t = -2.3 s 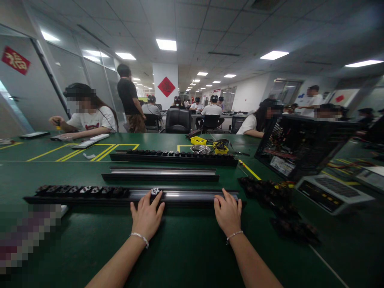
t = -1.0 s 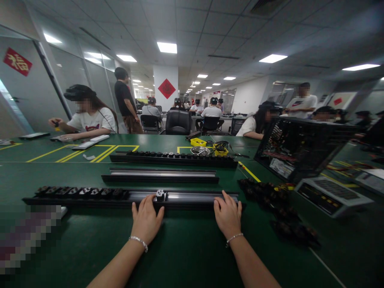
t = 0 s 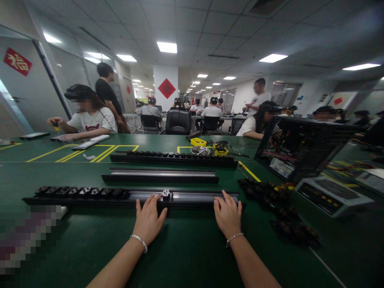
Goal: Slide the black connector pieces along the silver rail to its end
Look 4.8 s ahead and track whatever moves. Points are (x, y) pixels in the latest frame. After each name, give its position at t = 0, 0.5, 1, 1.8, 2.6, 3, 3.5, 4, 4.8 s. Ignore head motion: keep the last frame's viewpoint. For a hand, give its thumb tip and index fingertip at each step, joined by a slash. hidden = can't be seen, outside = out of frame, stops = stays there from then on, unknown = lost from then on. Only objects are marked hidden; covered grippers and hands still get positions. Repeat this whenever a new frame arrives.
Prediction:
black connector piece: (167, 195) (169, 195) (171, 195) (172, 196) (175, 196) (176, 195) (176, 194) (178, 195) (181, 194)
left hand: (163, 208)/(161, 197) (165, 210)/(165, 199) (167, 211)/(167, 199) (168, 212)/(169, 199) (170, 213)/(171, 198) stops

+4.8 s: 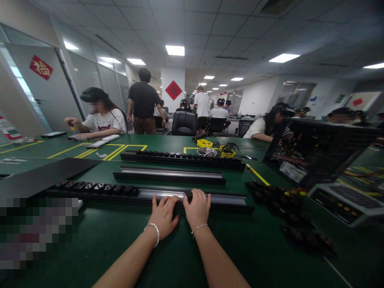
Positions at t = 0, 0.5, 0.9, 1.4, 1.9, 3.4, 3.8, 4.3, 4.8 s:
black connector piece: (188, 194) (190, 195) (193, 195) (197, 195) (200, 195) (206, 195) (207, 195) (209, 195) (210, 195)
right hand: (188, 196)/(190, 191) (190, 197)/(192, 190) (193, 197)/(196, 191) (196, 198)/(198, 192) (198, 197)/(201, 191) (204, 197)/(207, 191) (205, 198)/(207, 192) (207, 198)/(209, 191) (209, 198)/(211, 191)

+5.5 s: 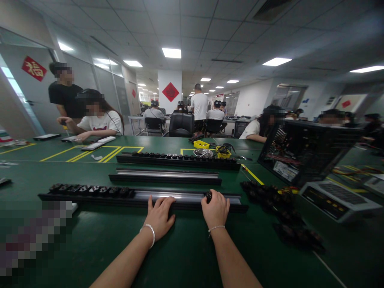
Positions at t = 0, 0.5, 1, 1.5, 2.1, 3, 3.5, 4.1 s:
black connector piece: (209, 196) (212, 196) (215, 197) (216, 197) (220, 196) (224, 198) stops
right hand: (208, 199)/(211, 191) (209, 198)/(214, 191) (213, 199)/(216, 192) (215, 199)/(217, 192) (218, 199)/(220, 192) (221, 199)/(226, 193) stops

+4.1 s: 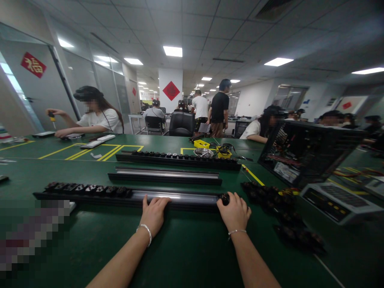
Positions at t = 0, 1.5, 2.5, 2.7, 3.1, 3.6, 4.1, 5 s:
black connector piece: (226, 199) (235, 198) (240, 199) (242, 199) (245, 199) (259, 206) (259, 208) hidden
left hand: (159, 208)/(171, 201) (157, 208)/(169, 201) (157, 208)/(169, 201) (158, 208)/(169, 201) (158, 207)/(169, 201) (158, 207)/(169, 201) (158, 207)/(169, 200) (147, 196)/(143, 186)
right hand: (222, 200)/(228, 193) (231, 199)/(238, 193) (237, 199)/(241, 194) (238, 199)/(242, 195) (242, 199)/(246, 195) (255, 205)/(260, 202) (257, 208)/(260, 203) (254, 201)/(260, 193)

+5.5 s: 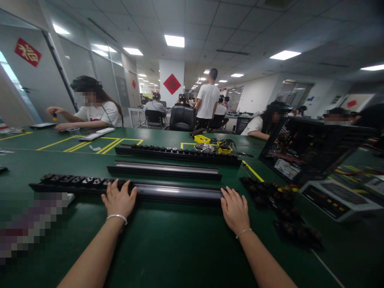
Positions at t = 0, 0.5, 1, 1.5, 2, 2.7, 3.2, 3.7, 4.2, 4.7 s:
black connector piece: (130, 186) (131, 185) (132, 185) (129, 185) (129, 186) (132, 185) (136, 185) (139, 185) (145, 187) (146, 187)
left hand: (134, 186)/(128, 182) (134, 186)/(129, 182) (134, 187)/(133, 183) (134, 187)/(132, 181) (134, 186)/(135, 181) (138, 187)/(139, 182) (142, 188)/(142, 182) (146, 188)/(146, 182) (151, 191)/(152, 184) (152, 192)/(153, 184)
right hand: (222, 199)/(221, 190) (225, 196)/(225, 189) (228, 195)/(230, 189) (232, 195)/(237, 189) (232, 195)/(235, 189) (232, 195)/(235, 189) (233, 195)/(235, 189) (233, 196)/(234, 190) (235, 198)/(237, 194) (237, 197)/(239, 191)

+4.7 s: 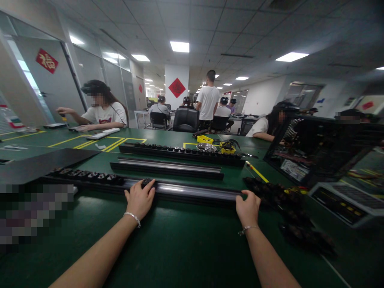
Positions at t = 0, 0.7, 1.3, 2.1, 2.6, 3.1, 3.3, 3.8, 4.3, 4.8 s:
black connector piece: (146, 183) (149, 182) (151, 183) (157, 185) (161, 185) (164, 185) (165, 185) (172, 185) (178, 186) (180, 186)
left hand: (152, 188)/(153, 181) (152, 187)/(155, 180) (155, 189)/(156, 180) (158, 191)/(149, 176) (162, 194)/(156, 182) (164, 194)/(159, 184) (163, 193)/(160, 185) (167, 197)/(167, 186) (174, 198)/(174, 188) (179, 199)/(177, 188)

